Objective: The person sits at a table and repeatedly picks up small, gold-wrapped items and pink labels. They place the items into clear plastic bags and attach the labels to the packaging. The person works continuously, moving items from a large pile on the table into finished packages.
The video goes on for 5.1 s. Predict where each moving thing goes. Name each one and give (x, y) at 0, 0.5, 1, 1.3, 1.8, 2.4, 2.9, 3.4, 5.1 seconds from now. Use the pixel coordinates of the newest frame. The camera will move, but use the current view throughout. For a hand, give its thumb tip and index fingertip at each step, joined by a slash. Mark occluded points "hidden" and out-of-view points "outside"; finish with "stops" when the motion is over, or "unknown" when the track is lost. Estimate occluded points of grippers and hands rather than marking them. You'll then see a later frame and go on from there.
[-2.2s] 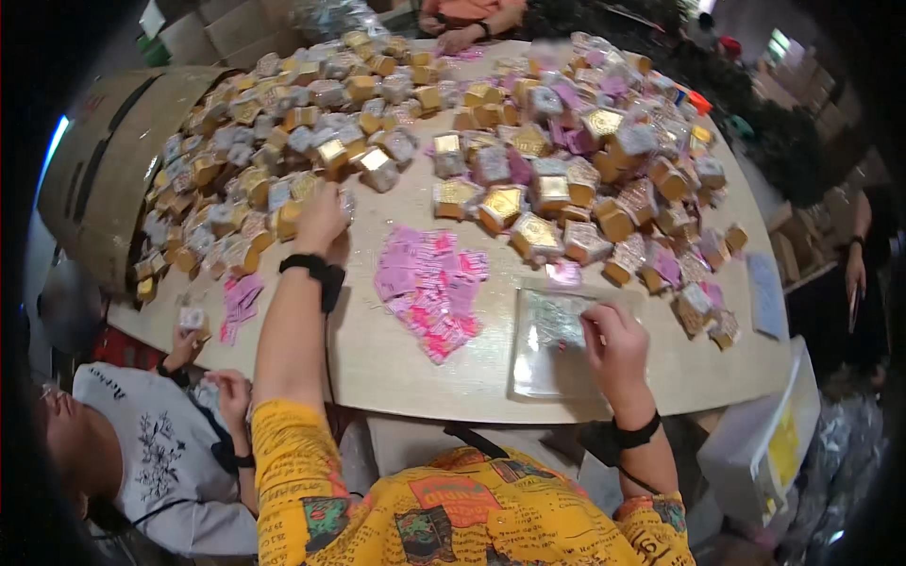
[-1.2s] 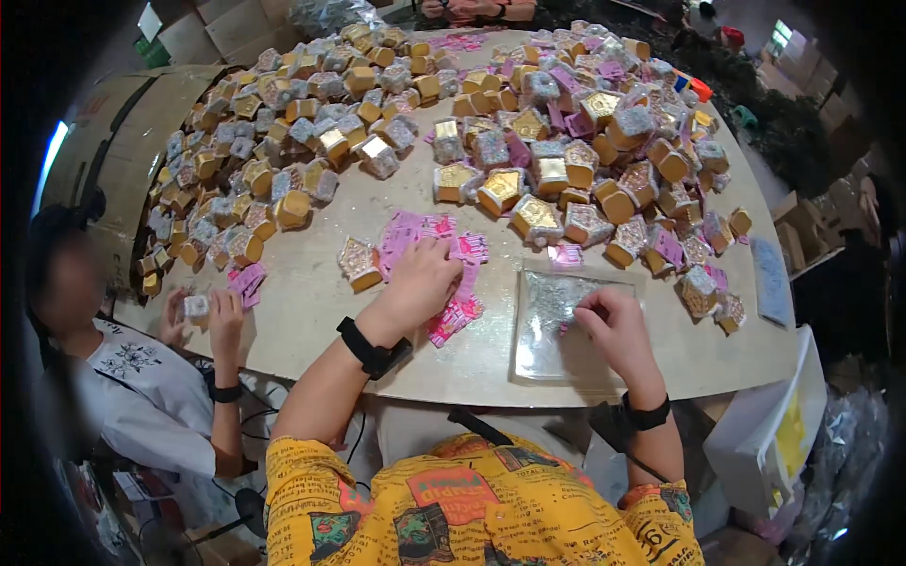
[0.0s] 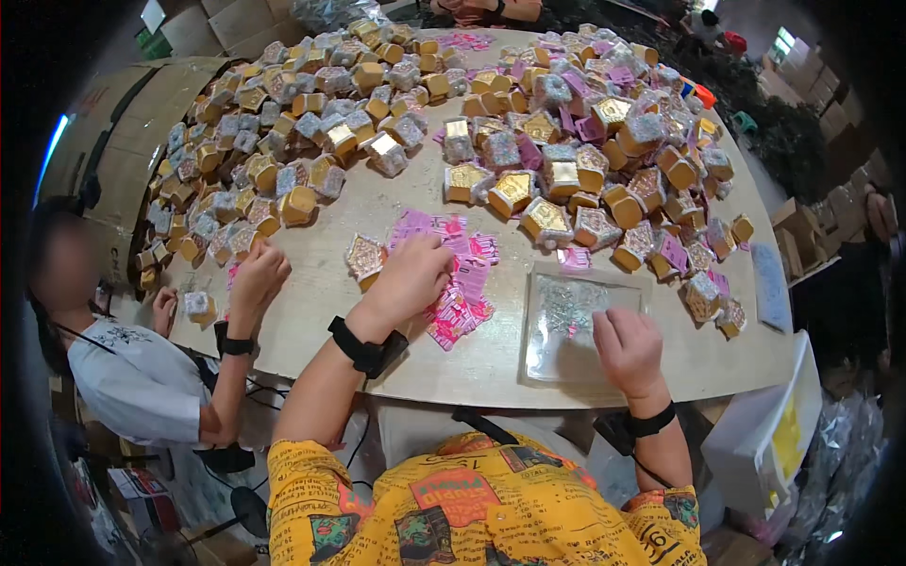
gold house-shaped ornament: (367, 260) (367, 260) (367, 260) (367, 260) (367, 260) (367, 260) (367, 260) (367, 260) (428, 274)
pink paper tag: hidden hidden (474, 297) (483, 299) (477, 287) (474, 315) (480, 339) (506, 311) hidden
left hand: (444, 275)/(446, 269) (464, 280)/(463, 275) (474, 283)/(475, 271) (479, 281)/(481, 273) (469, 270)/(472, 265) (472, 297)/(469, 291) (469, 333)/(479, 309) (467, 338)/(470, 343) (417, 313)/(424, 280)
right hand: (600, 328)/(601, 319) (576, 302)/(580, 297) (518, 275)/(522, 275) (515, 279)/(521, 278) (507, 279)/(511, 282) (503, 289)/(498, 286) (493, 323)/(487, 320) (493, 351)/(477, 327) (458, 299)/(462, 289)

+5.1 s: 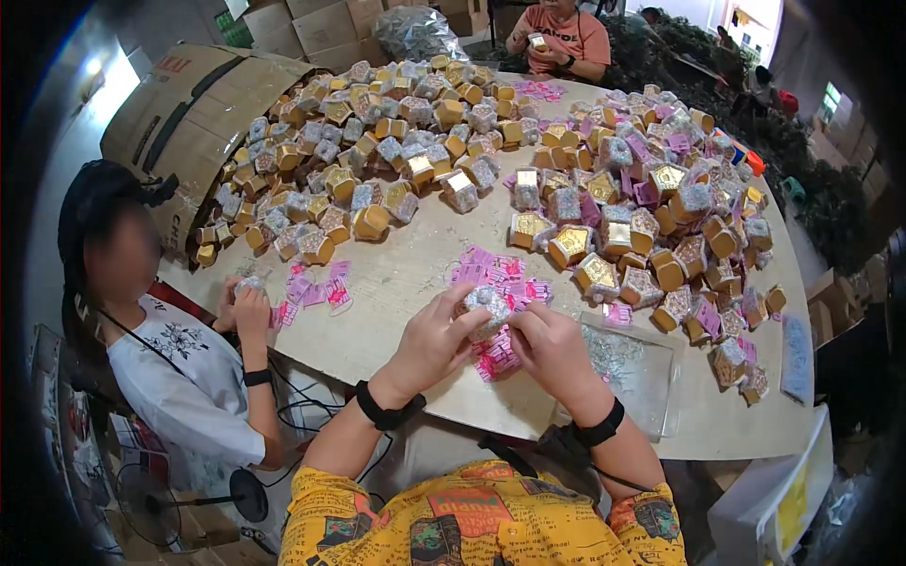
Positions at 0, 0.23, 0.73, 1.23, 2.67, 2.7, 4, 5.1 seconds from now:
gold house-shaped ornament: (486, 307) (486, 308) (488, 309) (491, 314) (511, 335) (511, 335) hidden hidden
left hand: (469, 340)/(483, 312) (471, 340)/(489, 315) (469, 341)/(491, 318) (472, 344)/(500, 323) (488, 354)/(514, 319) (489, 354)/(515, 318) (490, 346)/(494, 320) (507, 301)/(515, 286)
right hand: (510, 334)/(516, 325) (511, 334)/(518, 328) (514, 336)/(521, 331) (522, 340)/(527, 339) (536, 328)/(538, 321) (534, 327)/(537, 320) (616, 367)/(615, 366) (580, 323)/(577, 320)

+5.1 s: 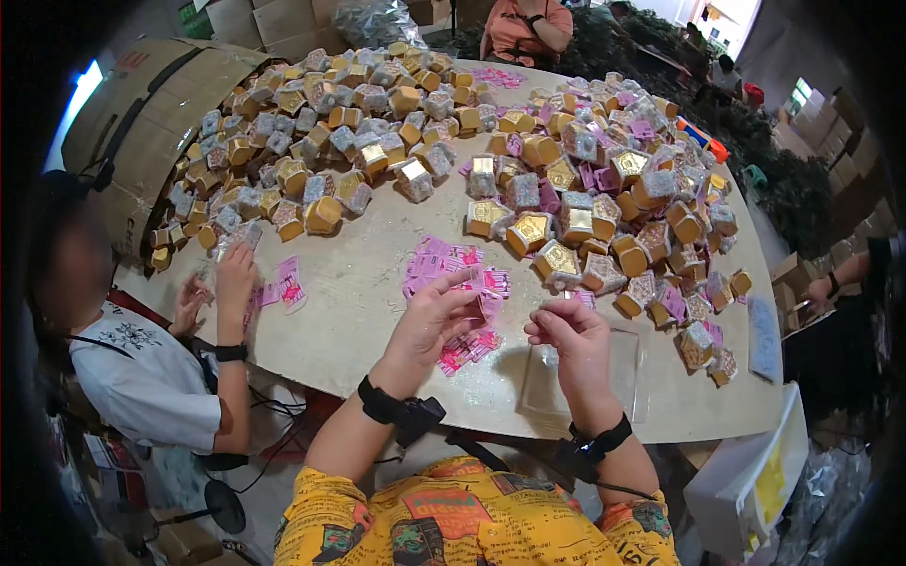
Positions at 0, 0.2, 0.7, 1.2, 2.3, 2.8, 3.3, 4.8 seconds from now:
gold house-shaped ornament: (413, 178) (413, 178) (413, 178) (413, 178) (413, 178) (419, 162) (429, 237) (449, 292)
pink paper tag: (484, 299) (486, 305) (486, 322) (494, 316) hidden hidden hidden hidden
left hand: (466, 293)/(473, 276) (471, 297)/(481, 280) (496, 315)/(495, 289) (491, 336)/(492, 327) (513, 336)/(506, 329) (420, 192)/(423, 176) (435, 260)/(421, 218) (430, 308)/(441, 263)
right hand: (543, 313)/(540, 310) (529, 318)/(527, 311) (523, 310)/(515, 305) (515, 326)/(509, 316) (532, 349)/(529, 339) (562, 347)/(561, 336) (540, 278)/(538, 273) (488, 298)/(490, 294)

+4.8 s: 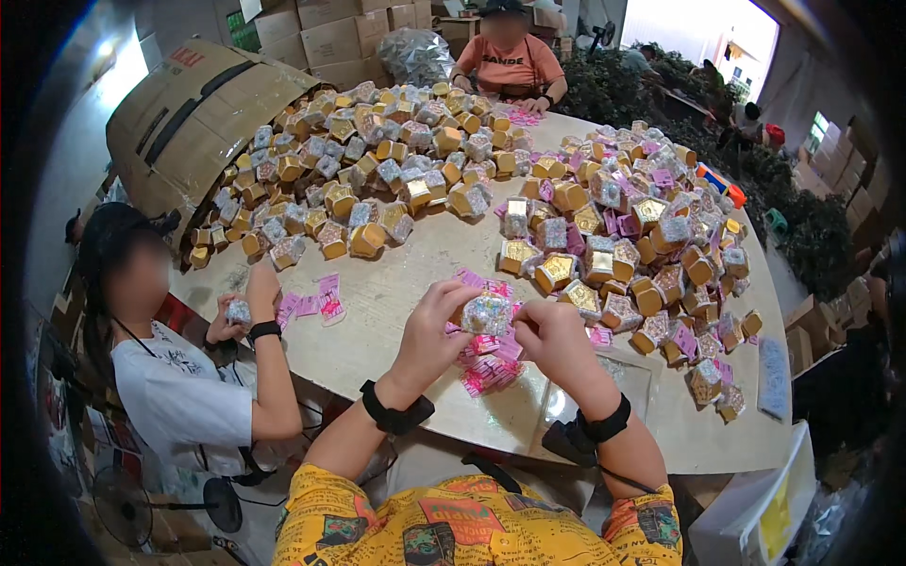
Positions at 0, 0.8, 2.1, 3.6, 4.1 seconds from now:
left hand: (463, 331)/(478, 291) (466, 333)/(476, 291) (515, 358)/(515, 326) (532, 344)/(538, 314) (521, 332)/(531, 315)
right hand: (517, 326)/(518, 323) (516, 322)/(517, 329) (589, 400)/(593, 387) (619, 365)/(617, 364) (619, 362)/(615, 362)

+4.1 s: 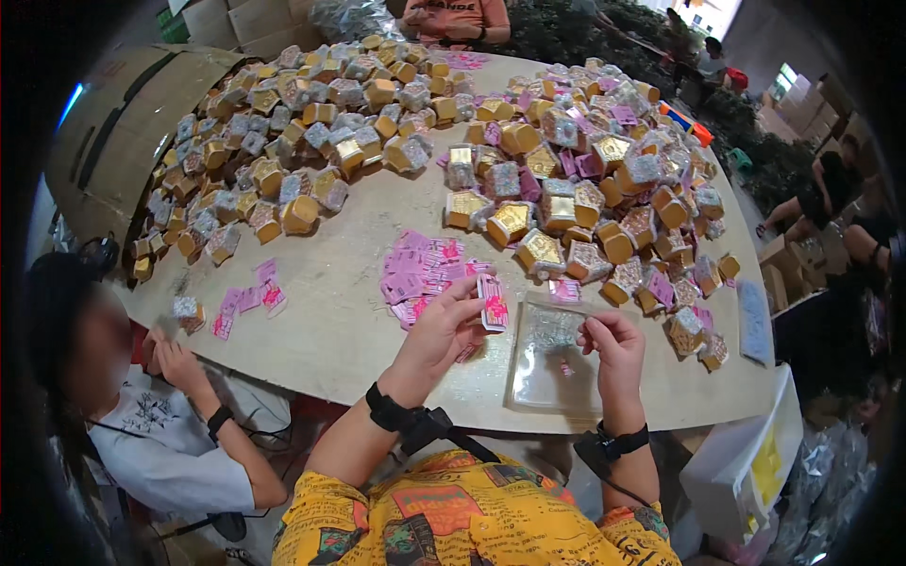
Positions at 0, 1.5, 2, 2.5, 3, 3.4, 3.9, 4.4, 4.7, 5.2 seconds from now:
gold house-shaped ornament: (299, 215) (299, 215) (299, 215) (299, 215) (299, 215) (297, 198) (367, 223) (434, 273) stops
pink paper tag: (493, 303) (483, 316) (473, 344) (508, 323) (544, 301) (552, 302) (543, 291) (532, 279) stops
left hand: (477, 297)/(487, 275) (487, 293)/(494, 284) (485, 319)/(506, 289) (481, 331)/(479, 320) (481, 328)/(478, 327) (316, 217)/(320, 200) (352, 204)/(363, 207) (403, 255)/(424, 255) (403, 256)/(426, 259) (406, 260)/(430, 264)
right hand: (591, 320)/(587, 320) (502, 291)/(497, 288) (507, 302)/(500, 301) (504, 324)/(502, 321) (499, 336)/(489, 324) (510, 332)/(504, 325) (507, 326)/(503, 318) (481, 303)/(478, 291) stops

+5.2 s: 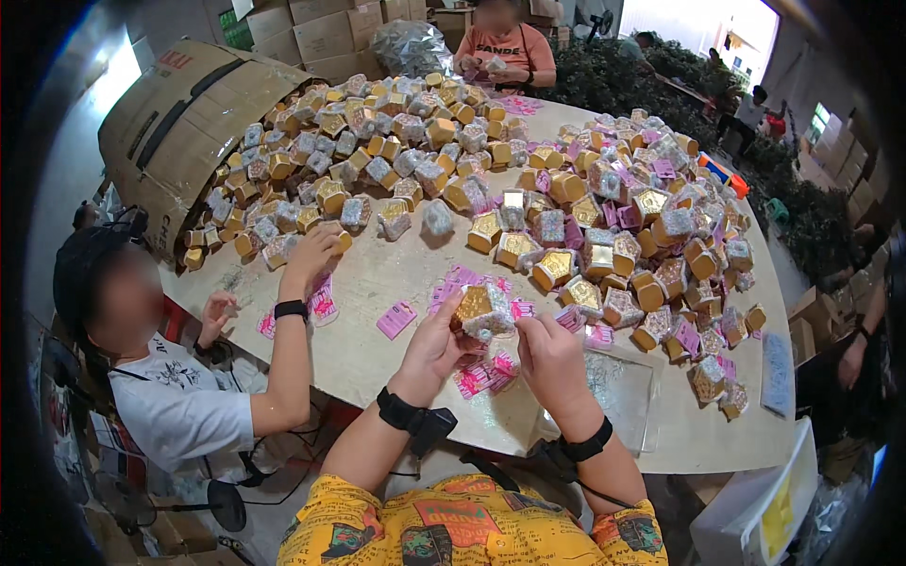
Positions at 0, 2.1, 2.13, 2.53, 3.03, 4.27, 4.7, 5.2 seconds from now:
pink paper tag: hidden (504, 368) (504, 368) (494, 369) (509, 358) (545, 378) hidden hidden
left hand: (455, 291)/(476, 297) (498, 379)/(499, 353) (496, 377)/(497, 355) (495, 352)/(490, 351) (520, 347)/(515, 349) (534, 361)/(536, 353) (522, 359)/(522, 354) (524, 385)/(554, 365)
right hand: (523, 338)/(521, 326) (614, 361)/(614, 337) (606, 372)/(606, 350) (599, 380)/(601, 378) (616, 372)/(618, 371) (552, 362)/(545, 365) (542, 358)/(540, 344) (545, 367)/(543, 368)

